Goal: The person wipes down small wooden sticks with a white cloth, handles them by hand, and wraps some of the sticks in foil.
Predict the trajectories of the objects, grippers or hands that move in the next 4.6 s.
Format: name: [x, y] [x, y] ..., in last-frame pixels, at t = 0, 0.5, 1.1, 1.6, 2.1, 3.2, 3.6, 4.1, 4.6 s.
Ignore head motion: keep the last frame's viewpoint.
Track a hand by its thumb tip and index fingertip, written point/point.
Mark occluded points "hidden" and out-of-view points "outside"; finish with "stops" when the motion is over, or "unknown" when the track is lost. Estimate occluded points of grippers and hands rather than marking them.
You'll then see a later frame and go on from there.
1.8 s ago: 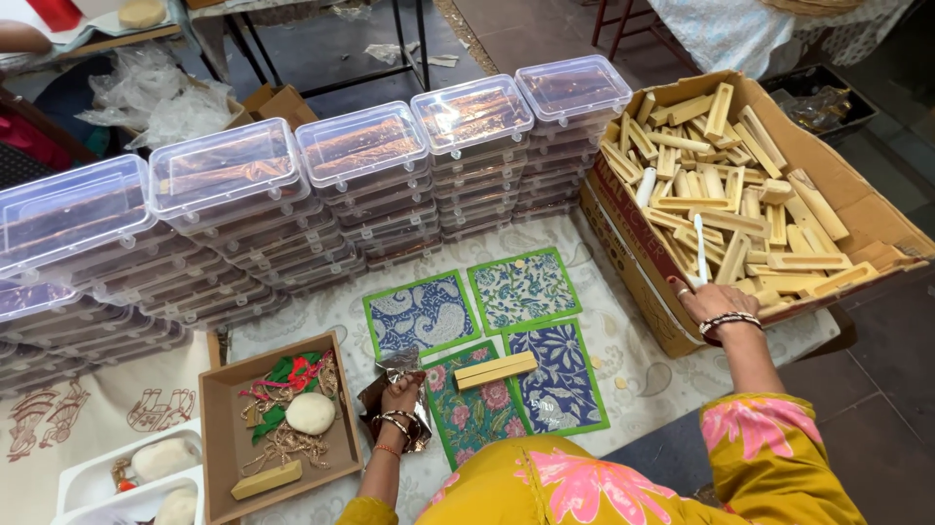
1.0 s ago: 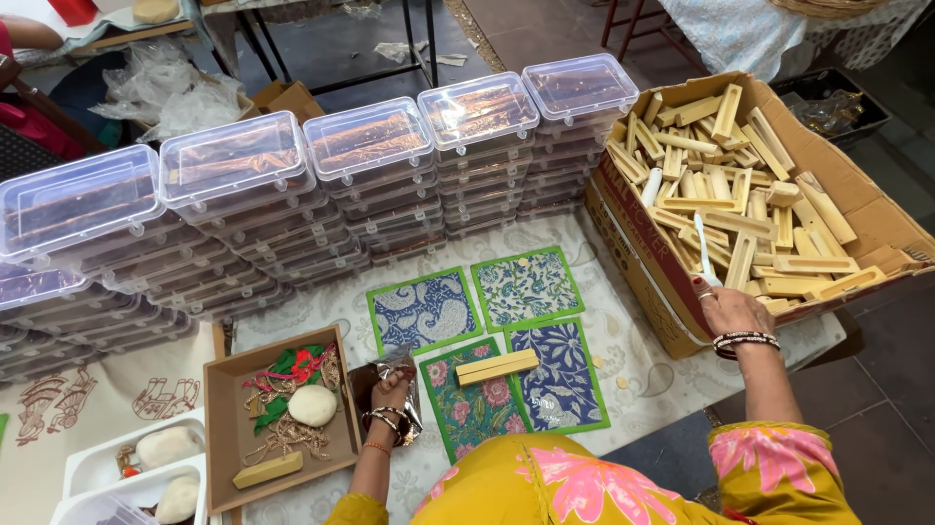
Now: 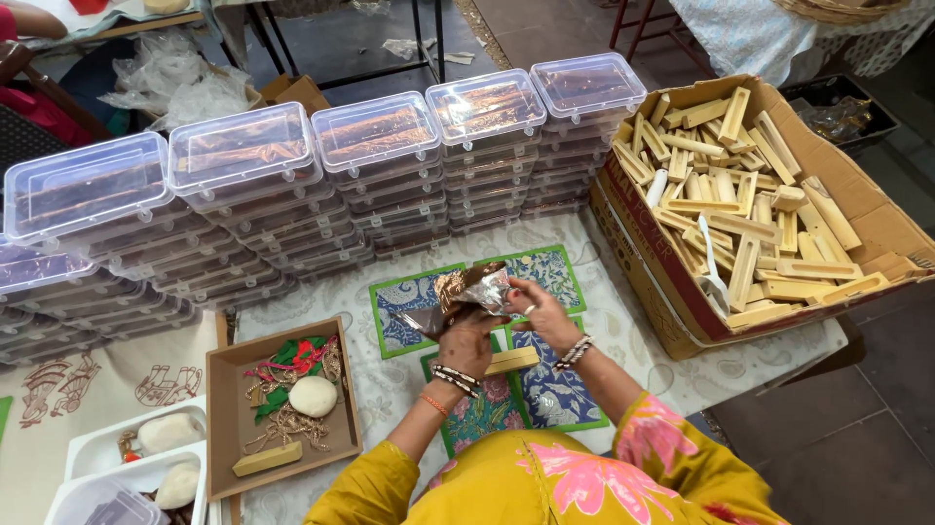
copper and silver foil sheet: [465, 293] [478, 278] [464, 300] [434, 293] [420, 293] [470, 327] [419, 310] [396, 312] [410, 313]
pair of pale wooden sticks: [505, 360] [505, 360] [505, 360] [505, 360] [505, 360] [505, 360] [505, 360] [491, 364] [486, 364]
left hand: [481, 333]/[502, 316] [474, 322]/[468, 303] [443, 305]/[426, 321] [425, 292]/[445, 286] [464, 309]/[466, 298] [432, 339]/[407, 329] [423, 356]/[391, 334] [404, 344]/[397, 332] [427, 355]/[422, 332]
right hand: [515, 294]/[509, 283] [528, 277]/[521, 284] [524, 278]/[509, 282] [486, 315]/[486, 292] [499, 298]/[490, 285] [521, 298]/[512, 297] [519, 294]/[515, 291] [489, 332]/[487, 327] [490, 378]/[481, 351]

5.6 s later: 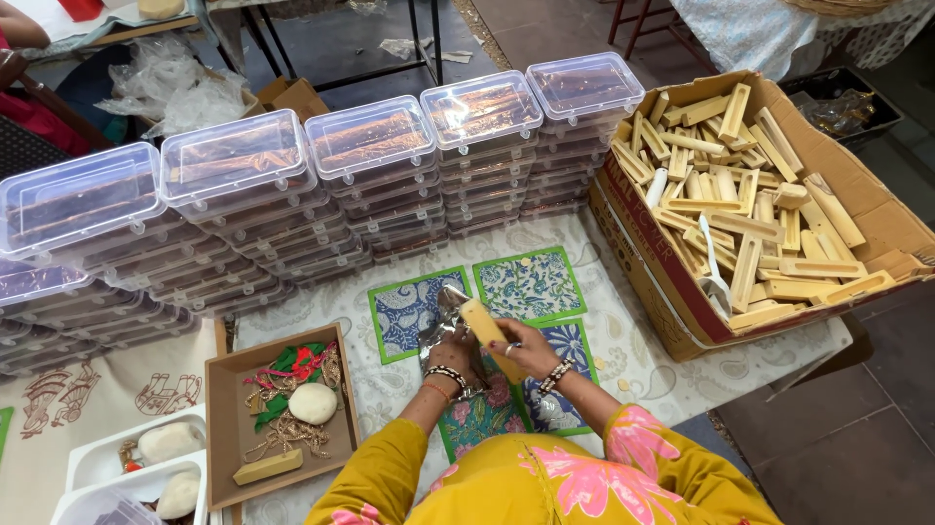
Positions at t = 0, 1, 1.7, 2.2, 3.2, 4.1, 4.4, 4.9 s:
copper and silver foil sheet: [447, 330] [459, 336] [451, 348] [459, 349] [458, 359] [472, 358] stops
pair of pale wooden sticks: [491, 338] [501, 322] [482, 341] [491, 335] [491, 334] [469, 378] stops
left hand: [478, 374]/[470, 337] [505, 388]/[498, 346] [499, 394]/[484, 353] [501, 403]/[498, 372] [500, 409]/[498, 383] [469, 418]/[466, 388] [465, 406]/[462, 395] [462, 389]/[459, 382]
right hand: [492, 343]/[492, 321] [499, 317]/[499, 310] [474, 340]/[476, 332] [487, 331]/[490, 324] [488, 330]/[485, 327] [475, 391]/[465, 363] [483, 389]/[474, 365] [481, 413]/[472, 369]

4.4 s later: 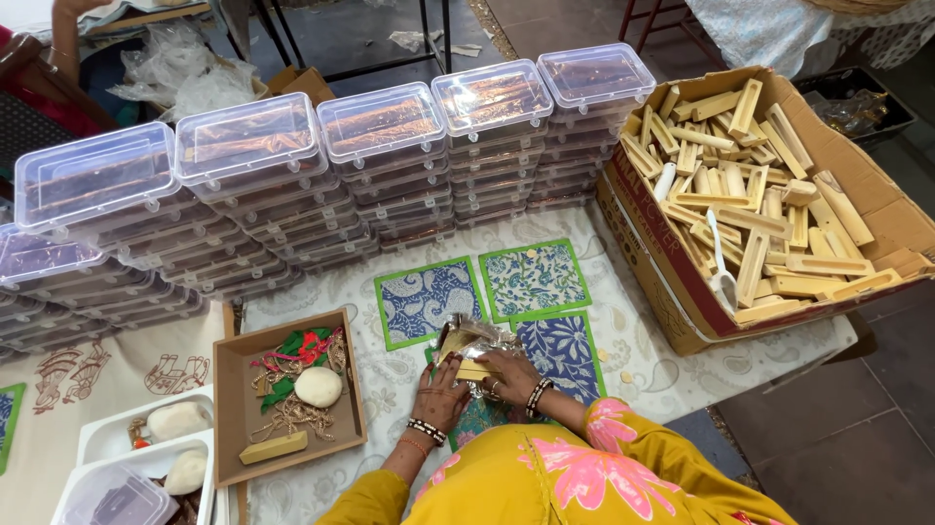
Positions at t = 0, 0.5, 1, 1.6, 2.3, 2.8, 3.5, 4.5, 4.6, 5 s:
copper and silver foil sheet: [476, 349] [477, 351] [481, 351] [478, 334] [479, 327] [481, 332] [487, 322] [480, 325] [482, 330] [486, 337]
pair of pale wooden sticks: [476, 370] [477, 371] [476, 371] [480, 372] [482, 357] [483, 354] [484, 350] [486, 346] hidden hidden
left hand: [468, 398]/[465, 387] [465, 381]/[462, 374] [462, 404]/[463, 378] [461, 383]/[465, 375] [464, 355]/[461, 350] [465, 357]/[461, 354] [466, 355]/[461, 351] stops
right hand: [486, 382]/[477, 358] [484, 405]/[475, 361] [495, 386]/[478, 361] [490, 394]/[482, 361] [504, 360]/[498, 345] [506, 375]/[502, 362] [494, 375]/[508, 358] [511, 374]/[513, 337] [521, 367]/[515, 338] [530, 344]/[528, 335]

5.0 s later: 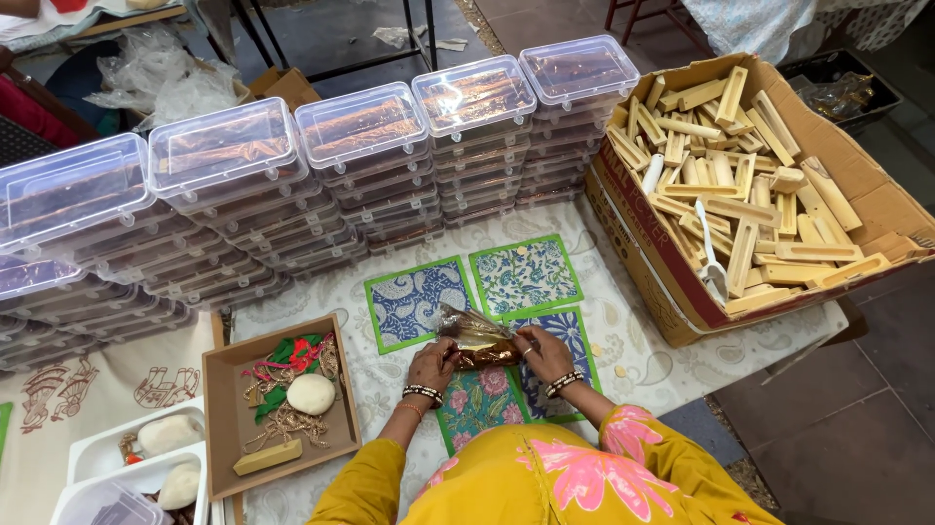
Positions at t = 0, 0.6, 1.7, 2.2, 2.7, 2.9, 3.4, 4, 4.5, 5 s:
left hand: [457, 354]/[452, 347] [460, 372]/[457, 346] [453, 373]/[458, 349] [458, 372]/[457, 352] [450, 357]/[448, 352] [451, 355]/[446, 352] [446, 357]/[447, 351] [440, 351]/[440, 341] [460, 375]/[460, 349] [456, 376]/[456, 351]
right hand: [522, 342]/[520, 333] [510, 356]/[504, 340] [525, 333]/[521, 325] [501, 355]/[497, 327] [508, 345]/[507, 340] [507, 346]/[507, 336] [498, 371]/[479, 349] [492, 356]/[479, 344] [494, 345]/[490, 337] [502, 351]/[492, 332]

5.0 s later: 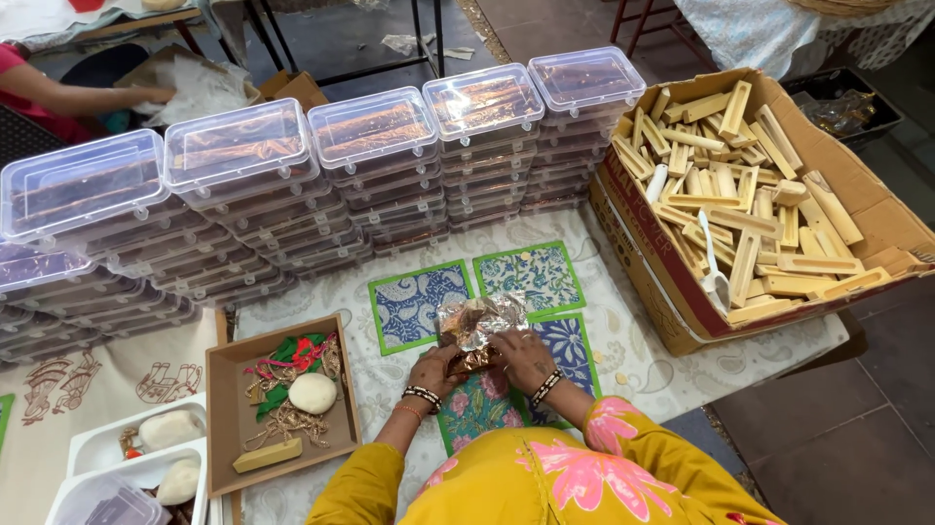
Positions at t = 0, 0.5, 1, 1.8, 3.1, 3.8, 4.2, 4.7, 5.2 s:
copper and silver foil sheet: [482, 330] [481, 335] [472, 346] [477, 345] [473, 348] [492, 308] [510, 305] [539, 288] [593, 283]
left hand: [459, 379]/[459, 354] [457, 373]/[454, 351] [451, 353]/[453, 341] [455, 357]/[457, 347] [454, 359]/[452, 343] [459, 322]/[459, 287] [478, 311]/[470, 297] [499, 301]/[487, 289] [555, 286]/[538, 246]
right hand: [505, 355]/[496, 335] [504, 367]/[487, 345] [498, 348]/[496, 330] [500, 350]/[496, 341] [498, 357]/[494, 336] [527, 296]/[519, 295] [561, 292]/[540, 296] [590, 327]/[583, 260] [644, 295]/[633, 277]

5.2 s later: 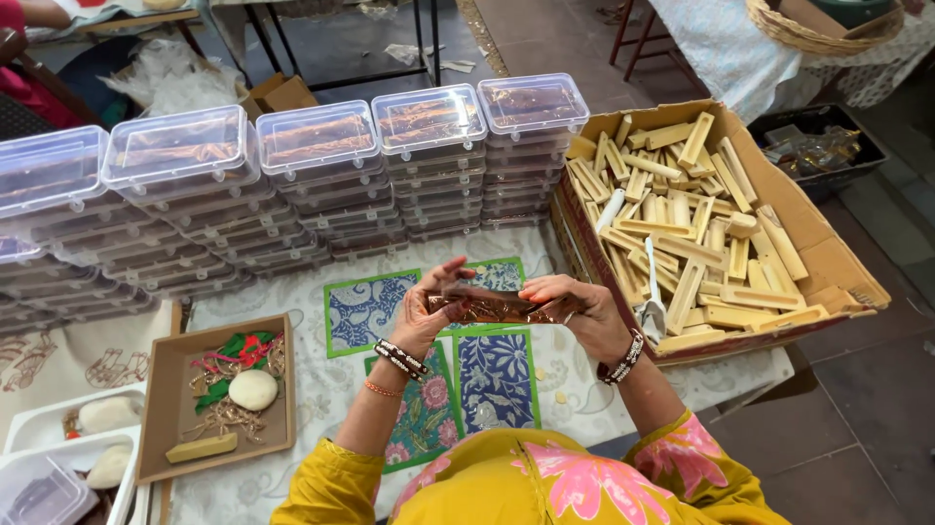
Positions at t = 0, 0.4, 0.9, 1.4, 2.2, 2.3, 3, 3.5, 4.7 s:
copper and silver foil sheet: [500, 302] [506, 289] [509, 286] [499, 280] [456, 289] [451, 289] [457, 280] [443, 287] [327, 293]
white toothbrush: [652, 271] [652, 271] [652, 271] [652, 271] [652, 271] [652, 271] [652, 271] [652, 271] [684, 276]
left hand: [464, 302]/[456, 261] [460, 281]/[464, 281] [474, 302]/[465, 290] [471, 310]/[462, 272] [384, 285]/[412, 272] [349, 278]/[401, 247] [348, 278]/[389, 231] [404, 300]/[403, 283] [288, 325]/[278, 320]
right hand: [547, 318]/[535, 300] [550, 307]/[543, 285] [561, 281]/[558, 266] [555, 263]/[549, 254] [505, 298]/[502, 274] [506, 298]/[503, 274] [507, 284]/[510, 257] [484, 292]/[495, 236] [667, 310]/[662, 296]

